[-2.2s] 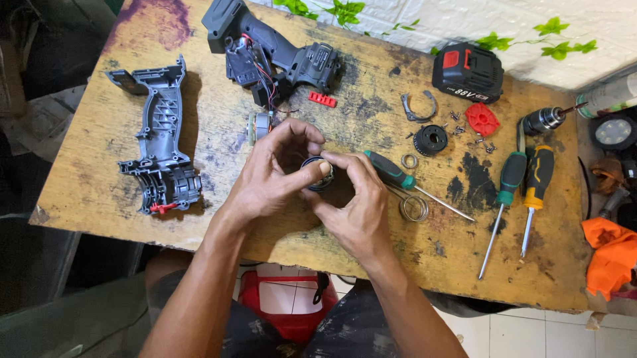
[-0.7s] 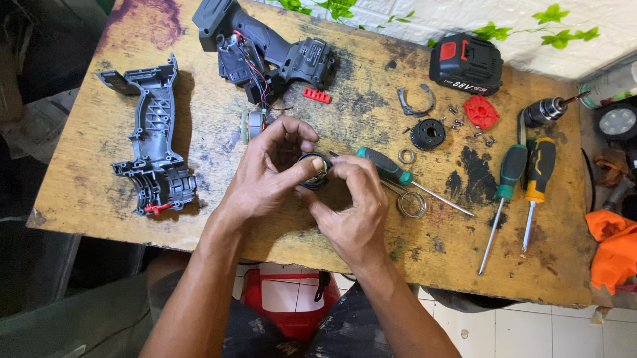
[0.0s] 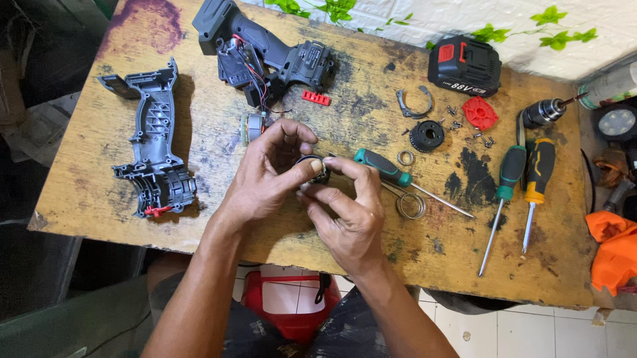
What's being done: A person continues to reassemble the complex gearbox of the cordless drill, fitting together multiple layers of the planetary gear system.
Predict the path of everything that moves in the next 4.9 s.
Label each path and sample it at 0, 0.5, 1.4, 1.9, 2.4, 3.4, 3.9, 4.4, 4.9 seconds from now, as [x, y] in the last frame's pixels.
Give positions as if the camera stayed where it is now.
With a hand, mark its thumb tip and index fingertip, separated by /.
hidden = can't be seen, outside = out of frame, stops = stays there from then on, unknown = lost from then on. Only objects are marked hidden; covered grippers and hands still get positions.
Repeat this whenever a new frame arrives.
left hand: [321, 166]/[315, 140] [321, 168]/[317, 143] [321, 167]/[316, 163] [320, 169]/[318, 162] [316, 170]/[309, 168] stops
right hand: [303, 191]/[307, 191] [303, 191]/[305, 193] [296, 190]/[317, 154] [300, 193]/[320, 158] [298, 192]/[324, 160] [300, 195]/[322, 166] [298, 187]/[316, 156] stops

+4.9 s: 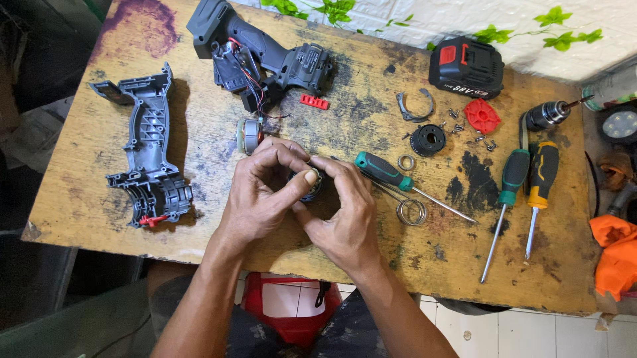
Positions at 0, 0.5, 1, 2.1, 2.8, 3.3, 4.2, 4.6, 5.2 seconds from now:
metal tweezers: [381, 186] [381, 186] [381, 186] [381, 186] [381, 186] [381, 186] [369, 181] [401, 171] [350, 241]
right hand: [296, 198]/[311, 160] [295, 200]/[314, 162] [291, 200]/[322, 167] [340, 202]/[333, 189] [394, 189]/[388, 176] [449, 206]/[441, 198] [376, 191]/[377, 185] [406, 179]/[417, 152] [333, 232]/[331, 226]

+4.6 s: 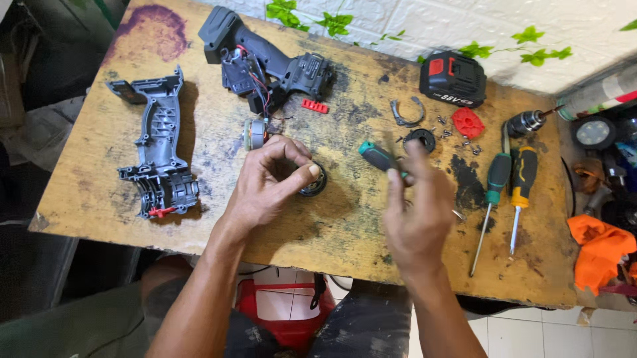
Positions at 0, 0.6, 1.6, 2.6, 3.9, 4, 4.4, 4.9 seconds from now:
metal tweezers: [396, 164] [350, 218] [351, 208] [381, 175] [345, 196] [349, 198] [390, 208] [343, 175]
right hand: [400, 174]/[410, 149] [336, 218]/[334, 212] [340, 210]/[338, 204] [363, 178]/[360, 173] [334, 195]/[330, 192] [334, 195]/[329, 192] [368, 198]/[367, 194] [305, 203]/[326, 154]

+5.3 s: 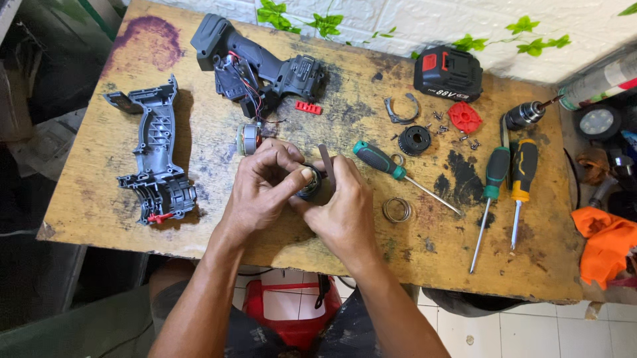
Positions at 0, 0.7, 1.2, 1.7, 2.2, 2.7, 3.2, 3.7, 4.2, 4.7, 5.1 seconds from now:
metal tweezers: [328, 169] [321, 170] [327, 172] [324, 174] [393, 189] [353, 194] [344, 193] [350, 189] [355, 183] stops
right hand: [291, 195]/[314, 169] [292, 195]/[314, 172] [293, 198]/[315, 165] [294, 199]/[314, 167] [385, 191]/[372, 177] [336, 197]/[341, 183] [329, 191]/[329, 189] [337, 184]/[337, 182] [343, 180]/[345, 176] [343, 178]/[344, 171] [343, 177]/[343, 171]

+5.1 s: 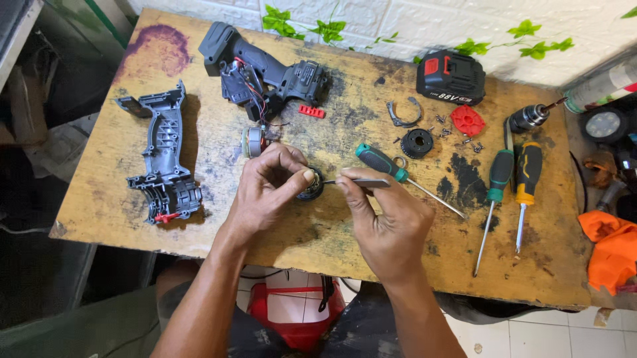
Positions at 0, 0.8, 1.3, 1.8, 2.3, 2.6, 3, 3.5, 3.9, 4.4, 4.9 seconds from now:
metal tweezers: [354, 182] [344, 167] [340, 152] stops
left hand: [313, 174]/[306, 174] [311, 177]/[307, 177] [310, 177]/[306, 178] [311, 178]/[305, 179] [312, 180]/[306, 181] [310, 178]/[305, 178] [310, 175]/[309, 172] [292, 213]/[286, 157] [300, 211]/[293, 159] [312, 210]/[298, 163] [314, 210]/[301, 165]
right hand: [343, 179]/[343, 173] [334, 175]/[342, 155] [300, 207]/[308, 156] [299, 196]/[310, 164] [298, 192]/[309, 163] [298, 195]/[308, 162] [296, 196]/[308, 163] [292, 203]/[309, 165] [289, 203]/[307, 164] [300, 198]/[307, 167] [305, 193]/[306, 169]

